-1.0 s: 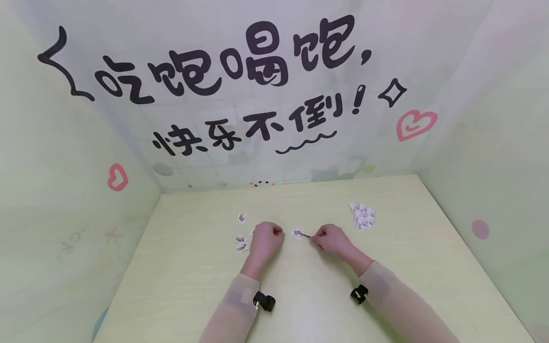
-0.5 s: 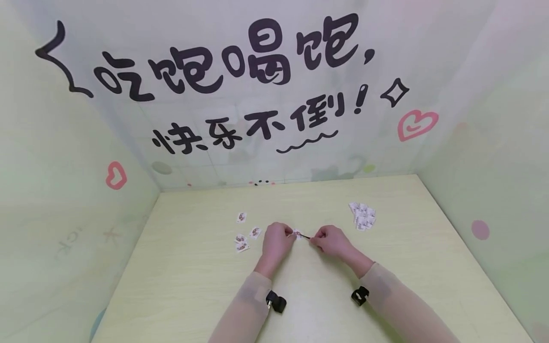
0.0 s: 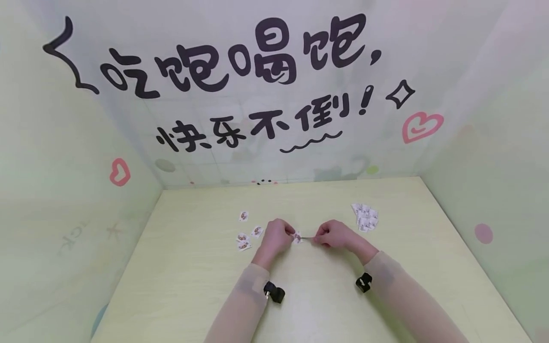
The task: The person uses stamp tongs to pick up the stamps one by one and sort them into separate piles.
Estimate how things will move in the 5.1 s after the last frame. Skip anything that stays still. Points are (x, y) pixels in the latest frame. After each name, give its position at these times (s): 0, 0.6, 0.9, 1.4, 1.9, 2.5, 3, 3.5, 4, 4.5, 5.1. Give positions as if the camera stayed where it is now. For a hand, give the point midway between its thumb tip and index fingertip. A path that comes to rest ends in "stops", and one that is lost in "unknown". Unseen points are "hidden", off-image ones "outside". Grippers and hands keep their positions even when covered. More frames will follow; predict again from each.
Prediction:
metal stamp tongs: (309, 238) (308, 239) (309, 240) (309, 239) (311, 235) (320, 225) (325, 219) (326, 220) (327, 221) (312, 217) (274, 232)
white stamp with red picture: (297, 238) (297, 238) (297, 238) (297, 237) (299, 233) (309, 222) (314, 217) stops
left hand: (285, 235) (285, 235) (285, 235) (281, 232) (259, 229) (249, 230) stops
right hand: (306, 240) (306, 241) (306, 241) (307, 240) (308, 238) (316, 229) (321, 223) (322, 223) (324, 223) (308, 222) (269, 235)

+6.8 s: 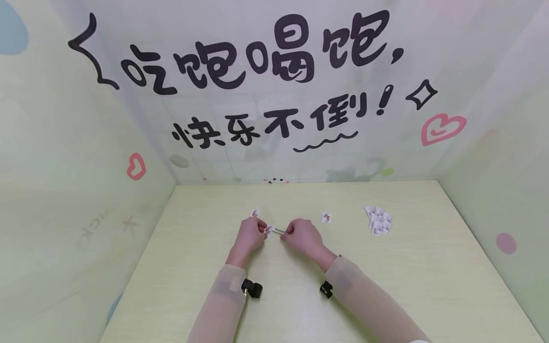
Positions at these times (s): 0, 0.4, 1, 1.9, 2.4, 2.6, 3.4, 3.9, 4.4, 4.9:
metal stamp tongs: (280, 232) (277, 234) (278, 233) (310, 248) stops
white stamp with red picture: (270, 230) (270, 230) (269, 230) (299, 251) stops
left hand: (258, 231) (258, 231) (258, 232) (290, 245) (291, 246) (291, 243) (292, 242) (292, 249) stops
right hand: (275, 237) (273, 239) (274, 237) (308, 249) (308, 250) (308, 252) (311, 248) (311, 246) (310, 250) (311, 251)

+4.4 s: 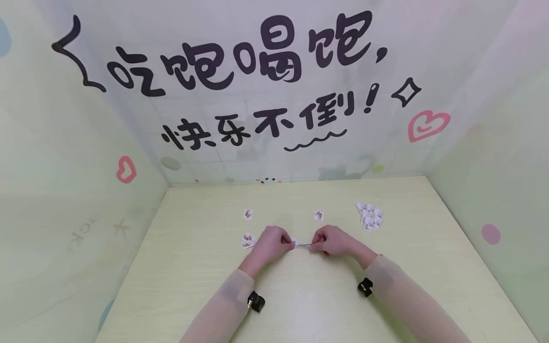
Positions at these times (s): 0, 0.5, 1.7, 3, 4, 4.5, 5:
metal stamp tongs: (305, 246) (305, 249) (306, 248) (328, 230) (335, 223) (335, 224) (329, 222)
white stamp with red picture: (294, 244) (293, 248) (295, 246) (317, 225) (325, 216) stops
left hand: (285, 245) (284, 245) (285, 246) (240, 240) stops
right hand: (303, 248) (303, 249) (304, 250) (325, 235) (330, 229) (333, 230) (323, 228)

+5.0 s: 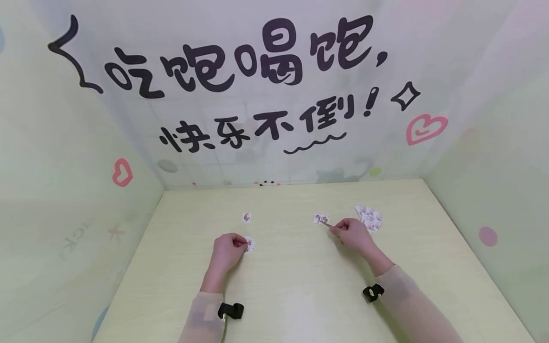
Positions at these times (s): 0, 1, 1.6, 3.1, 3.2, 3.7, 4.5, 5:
metal stamp tongs: (329, 225) (265, 242) (261, 241) (261, 245) (260, 245) (259, 247) (262, 244) (278, 245)
white stamp with red picture: (250, 242) (250, 242) (250, 242) (250, 242) (250, 242) (250, 243) (251, 242) (265, 246)
right hand: (323, 231) (261, 245) (257, 245) (259, 250) (259, 250) (258, 253) (259, 248) (277, 247)

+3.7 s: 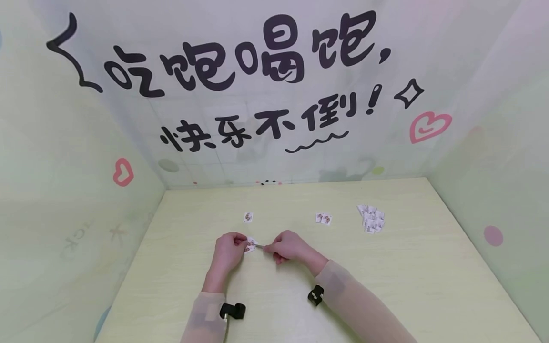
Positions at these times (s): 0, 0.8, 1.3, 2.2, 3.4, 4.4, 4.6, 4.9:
metal stamp tongs: (261, 247) (263, 244) (279, 245) (293, 254) (291, 252) (291, 259) stops
white stamp with red picture: (251, 243) (252, 242) (267, 246) (282, 261) (280, 258) stops
left hand: (239, 240) (238, 241) (241, 239) (272, 260) stops
right hand: (259, 253) (260, 248) (279, 247) (293, 254) (289, 252) (289, 260) stops

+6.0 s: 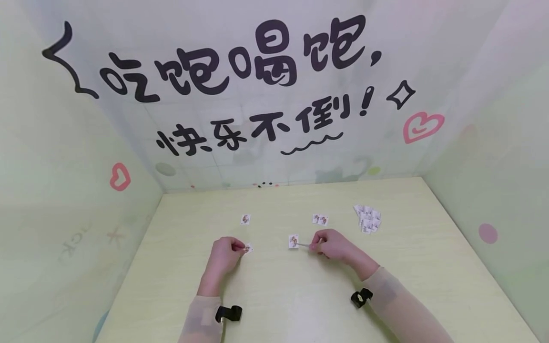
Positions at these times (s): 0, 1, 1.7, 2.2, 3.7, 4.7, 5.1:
metal stamp tongs: (305, 246) (335, 230) (336, 229) (337, 230) (262, 251) stops
white stamp with red picture: (293, 242) (324, 223) stops
right hand: (302, 247) (331, 234) (332, 234) (333, 236) (258, 256) (252, 259) (256, 254)

